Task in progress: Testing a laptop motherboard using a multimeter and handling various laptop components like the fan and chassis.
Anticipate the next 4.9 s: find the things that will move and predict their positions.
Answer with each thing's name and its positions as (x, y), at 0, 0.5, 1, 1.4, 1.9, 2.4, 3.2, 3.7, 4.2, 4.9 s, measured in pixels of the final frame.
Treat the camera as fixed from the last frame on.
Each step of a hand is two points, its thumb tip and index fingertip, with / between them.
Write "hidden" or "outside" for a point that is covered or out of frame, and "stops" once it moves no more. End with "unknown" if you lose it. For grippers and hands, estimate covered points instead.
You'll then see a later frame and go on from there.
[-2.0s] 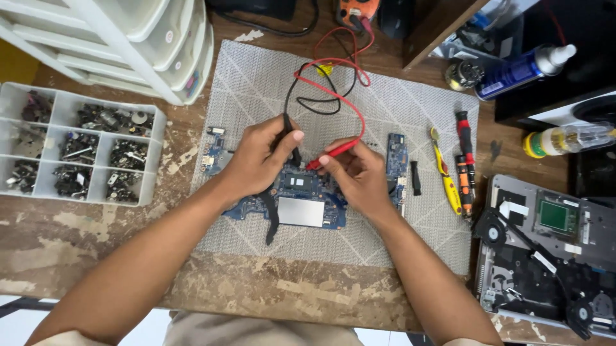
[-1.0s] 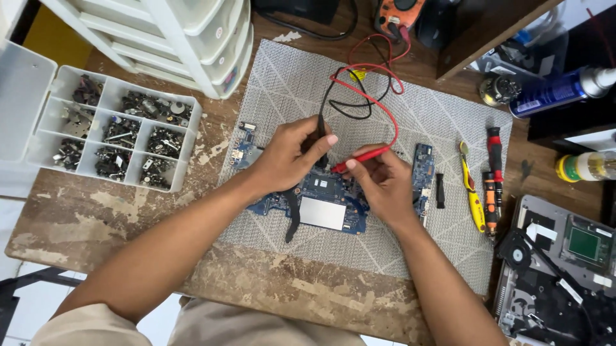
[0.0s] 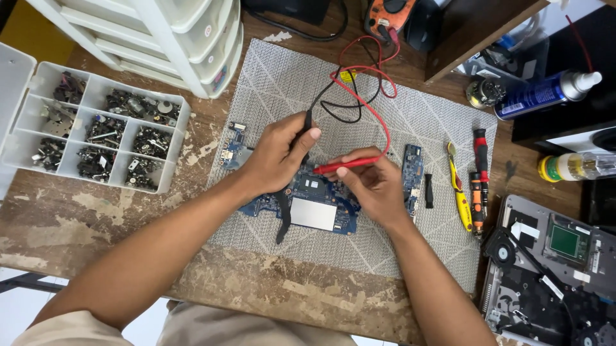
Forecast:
red multimeter probe: (346, 164) (349, 162) (364, 160) (360, 161) (356, 160) (356, 160) (354, 160) (355, 159) stops
black multimeter probe: (306, 137) (307, 138) (314, 142) (315, 143) (313, 142) (315, 143) (316, 146) (317, 145) (317, 145) (313, 142)
left hand: (316, 129)/(316, 144) (315, 128)/(317, 144) (324, 137)/(323, 150) (326, 138)/(326, 149) (325, 134)/(325, 148) (326, 139)/(324, 150) (328, 141)/(327, 149) (328, 141)/(327, 149) (328, 140)/(328, 149) (321, 136)/(321, 145)
right hand: (339, 170)/(341, 159) (347, 164)/(347, 158) (363, 155)/(360, 152) (359, 156)/(356, 152) (353, 157)/(351, 154) (353, 157)/(351, 153) (351, 158)/(349, 154) (352, 158)/(351, 154) (352, 158)/(351, 154) (362, 155)/(358, 152)

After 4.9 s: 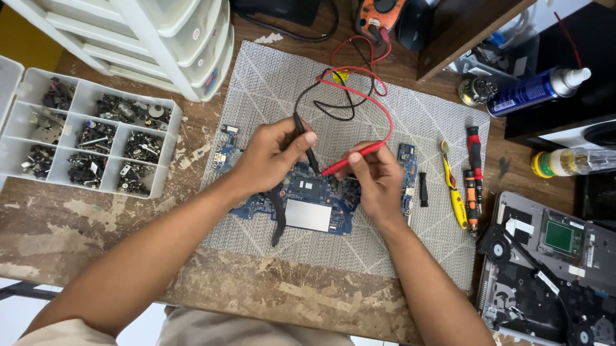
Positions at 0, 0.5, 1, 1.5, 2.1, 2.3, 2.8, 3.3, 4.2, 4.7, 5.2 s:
black multimeter probe: (305, 143) (297, 134) (302, 141) (306, 143) (308, 142) (308, 143) (308, 142) (308, 142) (308, 142) (308, 142) (301, 137)
left hand: (313, 137)/(313, 146) (299, 122)/(304, 136) (312, 136)/(313, 150) (318, 138)/(316, 148) (319, 137)/(319, 144) (319, 138)/(320, 144) (319, 138)/(320, 143) (319, 138)/(321, 144) (319, 139)/(320, 144) (320, 138)/(320, 145) (305, 131)/(307, 143)

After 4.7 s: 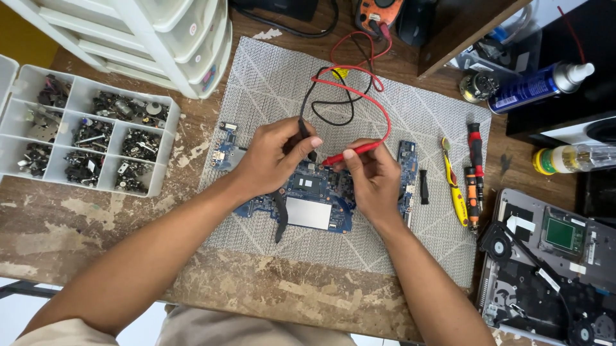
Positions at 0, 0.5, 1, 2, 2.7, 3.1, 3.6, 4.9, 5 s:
left hand: (319, 135)/(319, 142) (304, 128)/(306, 141) (309, 133)/(310, 145) (318, 134)/(318, 143) (319, 137)/(320, 142) (320, 137)/(321, 142) (319, 137)/(321, 142) (313, 133)/(313, 147) (316, 134)/(315, 147)

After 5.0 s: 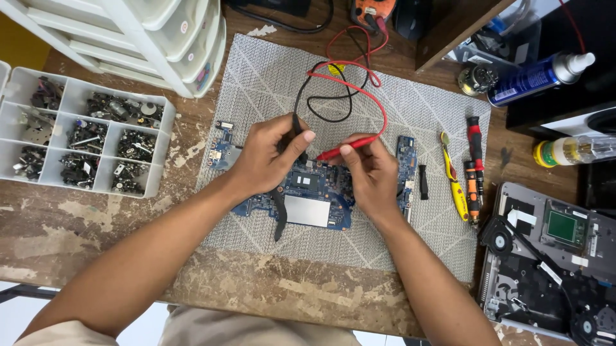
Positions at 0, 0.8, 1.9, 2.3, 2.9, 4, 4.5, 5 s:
black multimeter probe: (299, 137) (302, 141) (304, 152) (304, 151) (304, 151) (303, 147) (296, 141) (296, 141)
left hand: (311, 131)/(311, 144) (314, 134)/(314, 146) (321, 150)/(315, 157) (321, 149)/(316, 155) (322, 148)/(316, 155) (320, 144)/(313, 152) (311, 135)/(309, 150) (311, 138)/(307, 154)

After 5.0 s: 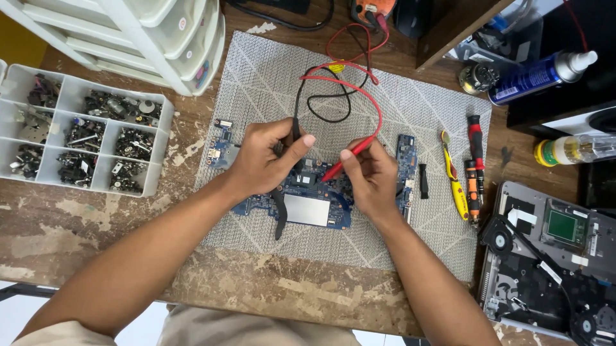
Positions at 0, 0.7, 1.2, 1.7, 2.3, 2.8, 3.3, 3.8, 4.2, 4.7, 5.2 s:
red multimeter probe: (348, 159) (335, 168) (330, 172) stops
black multimeter probe: (296, 140) (299, 147) (302, 161) (304, 162) stops
left hand: (311, 137)/(307, 153) (314, 143)/(304, 158) (319, 156)/(292, 174) stops
right hand: (345, 154)/(341, 154) (327, 170)/(329, 166) (321, 173)/(324, 169) stops

